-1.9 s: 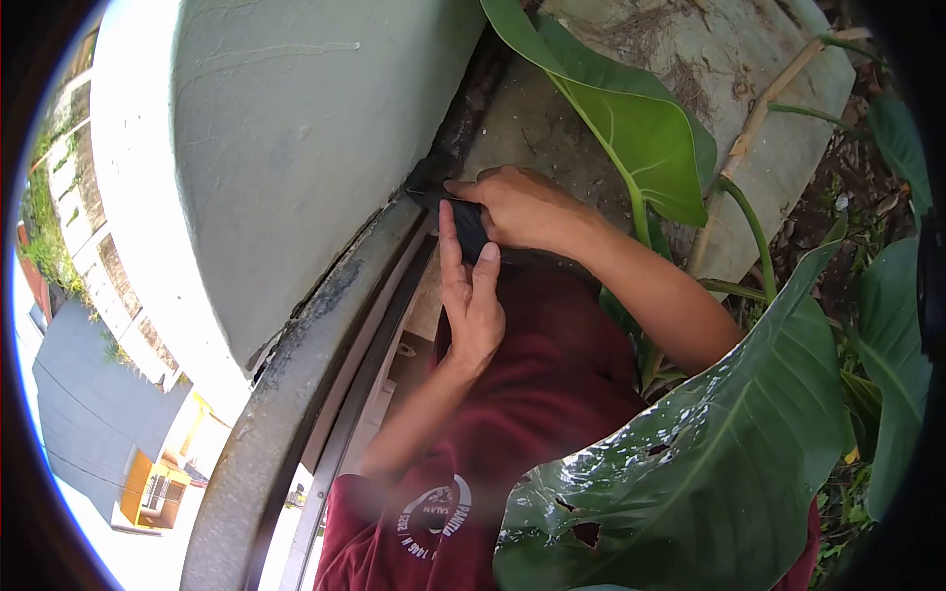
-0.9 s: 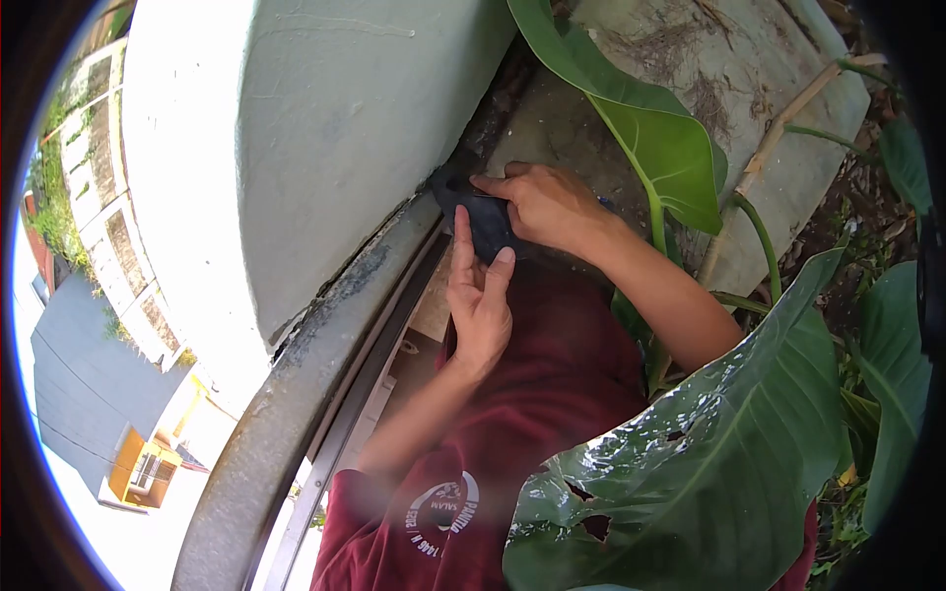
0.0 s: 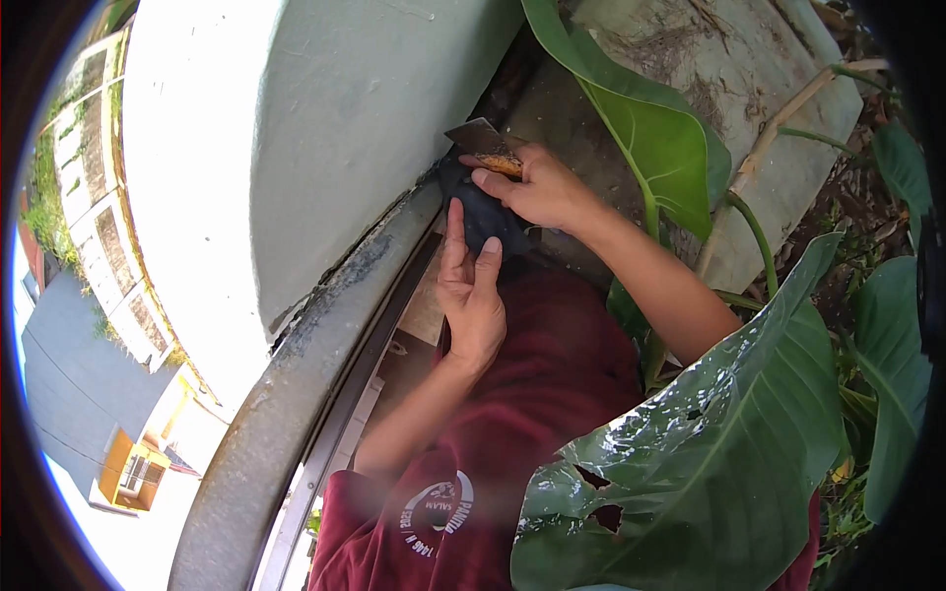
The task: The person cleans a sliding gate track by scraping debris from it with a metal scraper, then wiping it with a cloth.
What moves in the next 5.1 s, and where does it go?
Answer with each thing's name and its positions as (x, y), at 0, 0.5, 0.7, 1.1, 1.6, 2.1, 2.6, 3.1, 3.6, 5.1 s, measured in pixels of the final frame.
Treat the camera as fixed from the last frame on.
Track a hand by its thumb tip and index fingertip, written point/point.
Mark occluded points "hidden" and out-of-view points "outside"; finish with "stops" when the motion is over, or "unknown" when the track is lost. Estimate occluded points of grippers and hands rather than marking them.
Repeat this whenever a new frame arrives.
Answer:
dark gray cloth: (485, 219) (479, 257) (475, 263) (466, 272) (464, 260) (471, 249) (478, 242) (430, 261) (418, 249) (489, 258)
metal scraper: (485, 146) (460, 178) (451, 186) (443, 204) (446, 193) (456, 181) (463, 171) (436, 217) (420, 209) (409, 221)
left hand: (495, 242)/(456, 203) (495, 271)/(455, 228) (491, 277)/(452, 233) (482, 289)/(437, 244) (488, 284)/(444, 239) (491, 266)/(448, 224) (501, 255)/(455, 209) (478, 303)/(434, 262) (469, 297)/(429, 258) (439, 233)/(447, 210)
right hand: (478, 173)/(476, 166) (449, 205)/(435, 186) (446, 211)/(427, 189) (436, 215)/(416, 201) (442, 205)/(424, 189) (448, 198)/(432, 183) (453, 187)/(439, 179) (420, 217)/(401, 203) (405, 212)/(387, 193) (417, 189)/(443, 198)

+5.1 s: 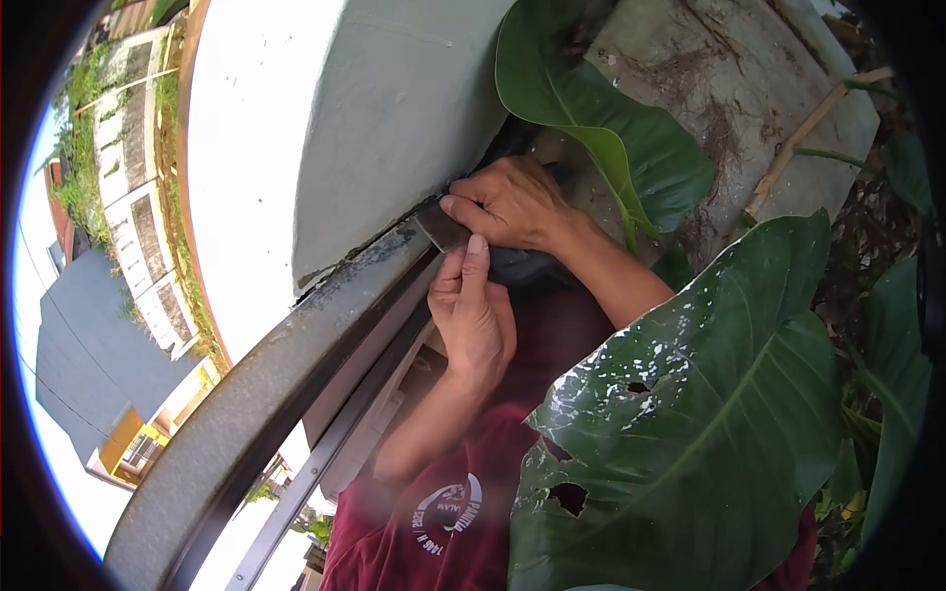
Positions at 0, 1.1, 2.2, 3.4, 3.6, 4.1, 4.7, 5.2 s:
dark gray cloth: (516, 266) (519, 258) (517, 263) (511, 259) (517, 253) (533, 239) (558, 300) (539, 330)
metal scraper: (443, 226) (447, 214) (451, 221) (442, 221) (452, 210) (527, 168) (564, 174) (605, 211)
left hand: (470, 239)/(480, 218) (467, 211)/(495, 212) (470, 228)/(494, 230) (464, 225)/(492, 230) (472, 212)/(497, 218) (530, 245)/(527, 212) (556, 313)/(561, 283) (525, 338)/(533, 311)
right hand: (452, 197)/(477, 209) (459, 194)/(476, 208) (463, 203)/(478, 217) (454, 193)/(478, 206) (464, 191)/(484, 204) (524, 154)/(548, 183) (570, 173)/(587, 207) (611, 210)/(613, 237)

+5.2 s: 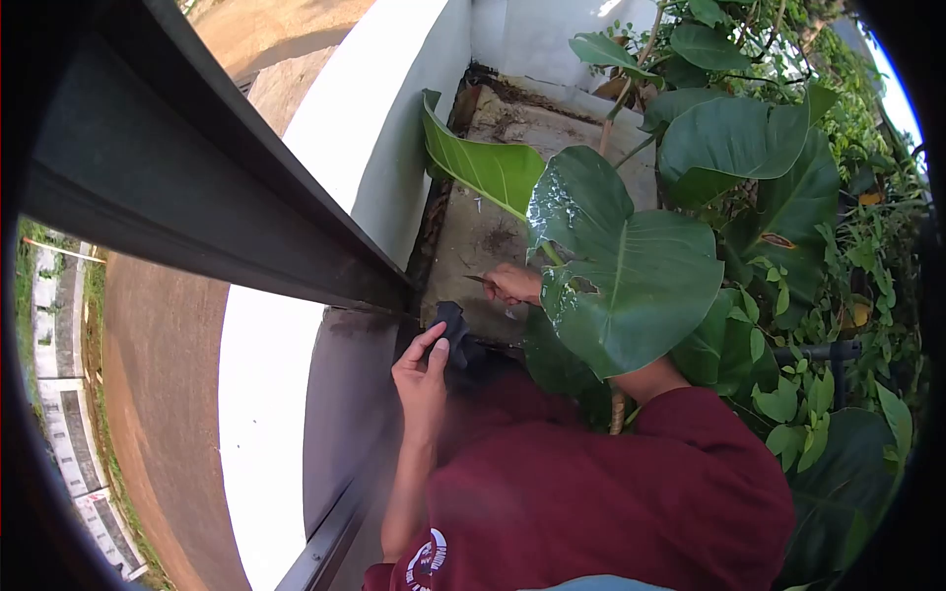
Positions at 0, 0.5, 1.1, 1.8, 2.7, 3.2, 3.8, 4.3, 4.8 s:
dark gray cloth: (454, 334) (451, 301) (475, 310) (482, 317) (462, 301) (464, 306) (468, 306) (469, 310) (469, 318)
metal scraper: (479, 279) (490, 243) (466, 243) (481, 222) (426, 292) (416, 296) stops
left hand: (445, 340)/(445, 325) (440, 312)/(437, 299) (454, 318)/(453, 311) (457, 323)/(453, 315) (452, 285)/(445, 292) (431, 292)/(453, 302) (435, 286)/(458, 305) (435, 291)/(457, 307) (436, 300)/(457, 323)
right hand: (482, 276)/(493, 296) (482, 255)/(490, 277) (458, 232)/(468, 252) (474, 212)/(484, 232) (420, 274)/(436, 283) (412, 275)/(429, 286) (414, 280)/(429, 291) stops

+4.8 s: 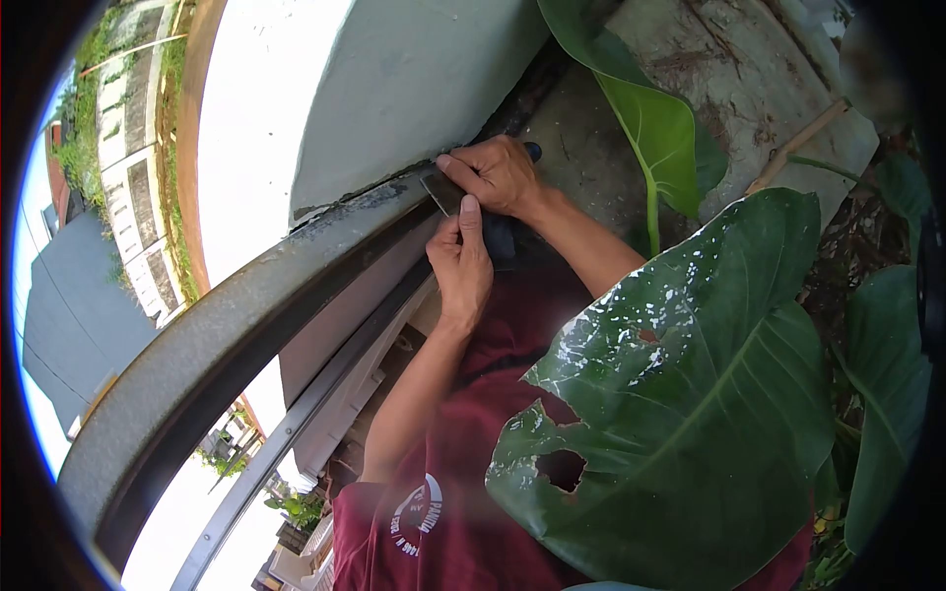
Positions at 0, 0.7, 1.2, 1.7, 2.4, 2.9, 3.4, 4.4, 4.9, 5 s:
dark gray cloth: (500, 241) (462, 254) (475, 245) (439, 251) (446, 241) (410, 271) (425, 259) (423, 242) (454, 229) (472, 218)
metal scraper: (443, 191) (428, 211) (472, 160) (453, 182) (467, 162) (428, 178) (469, 168) (429, 213) (462, 188) (475, 173)
left hand: (467, 202)/(484, 237) (424, 215)/(451, 224) (445, 231)/(427, 212) (431, 271)/(423, 273) (445, 263)/(426, 256) (421, 295)/(412, 305) (412, 284)/(406, 285) (451, 267)/(447, 258) (458, 248)/(441, 217) (474, 241)/(446, 201)
right hand: (447, 163)/(463, 177) (428, 214)/(451, 198) (452, 182)/(468, 157) (417, 220)/(444, 179) (429, 186)/(448, 153) (380, 225)/(408, 174) (427, 192)/(444, 163) (426, 218)/(406, 179) (453, 188)/(441, 160) (470, 180)/(463, 160)

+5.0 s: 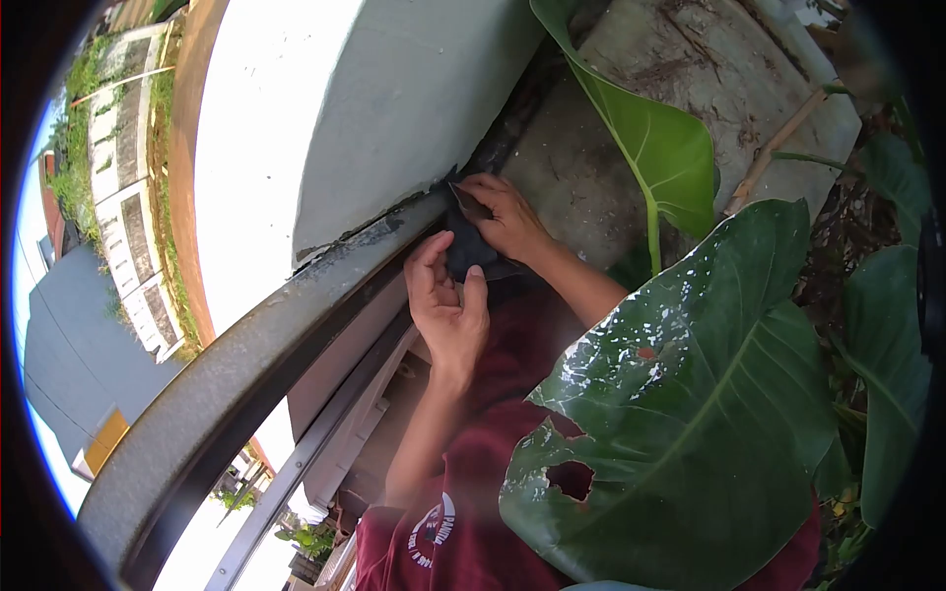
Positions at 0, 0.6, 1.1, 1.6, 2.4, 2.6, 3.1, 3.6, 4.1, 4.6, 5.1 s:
dark gray cloth: (471, 248) (477, 257) (499, 220) (484, 242) (501, 204) (497, 198) (499, 195) (504, 198) (503, 212) stops
metal scraper: (470, 202) (476, 208) (508, 175) (492, 205) (505, 154) (511, 156) (520, 166) (528, 140) (499, 145) (488, 154) (536, 152)
left hand: (475, 271)/(446, 234) (480, 274)/(466, 245) (494, 219)/(479, 196) (486, 257)/(471, 227) (504, 219)/(485, 197) (499, 211)/(479, 194) (501, 211)/(479, 195) (501, 209)/(481, 189) (505, 214)/(494, 200) (496, 207)/(484, 195) (493, 223)/(491, 209)
right hand: (466, 210)/(458, 190) (461, 211)/(458, 196) (503, 182)/(496, 172) (484, 214)/(480, 188) (494, 173)/(490, 171) (501, 161)/(501, 161) (519, 173)/(546, 166) (509, 155)/(500, 156) (487, 174)/(483, 178) (482, 183)/(478, 187) (531, 198)/(492, 182)

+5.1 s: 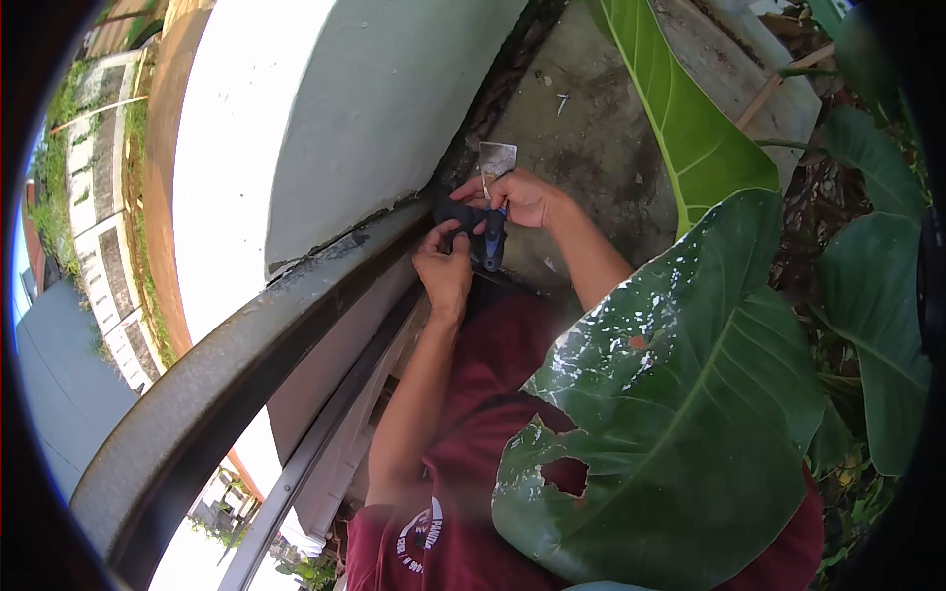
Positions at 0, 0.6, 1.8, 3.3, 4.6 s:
dark gray cloth: (473, 226) (457, 247) (412, 265) (453, 283) (436, 297)
metal scraper: (497, 163) (455, 175) (425, 230) (387, 235) (354, 257)
left hand: (461, 236)/(457, 222) (432, 262)/(425, 244) (409, 303)/(398, 288) (408, 244)/(425, 282) (384, 261)/(412, 285)
right hand: (494, 207)/(456, 196) (451, 200)/(449, 202) (417, 240)/(396, 215) (393, 213)/(413, 215) (364, 222)/(389, 225)

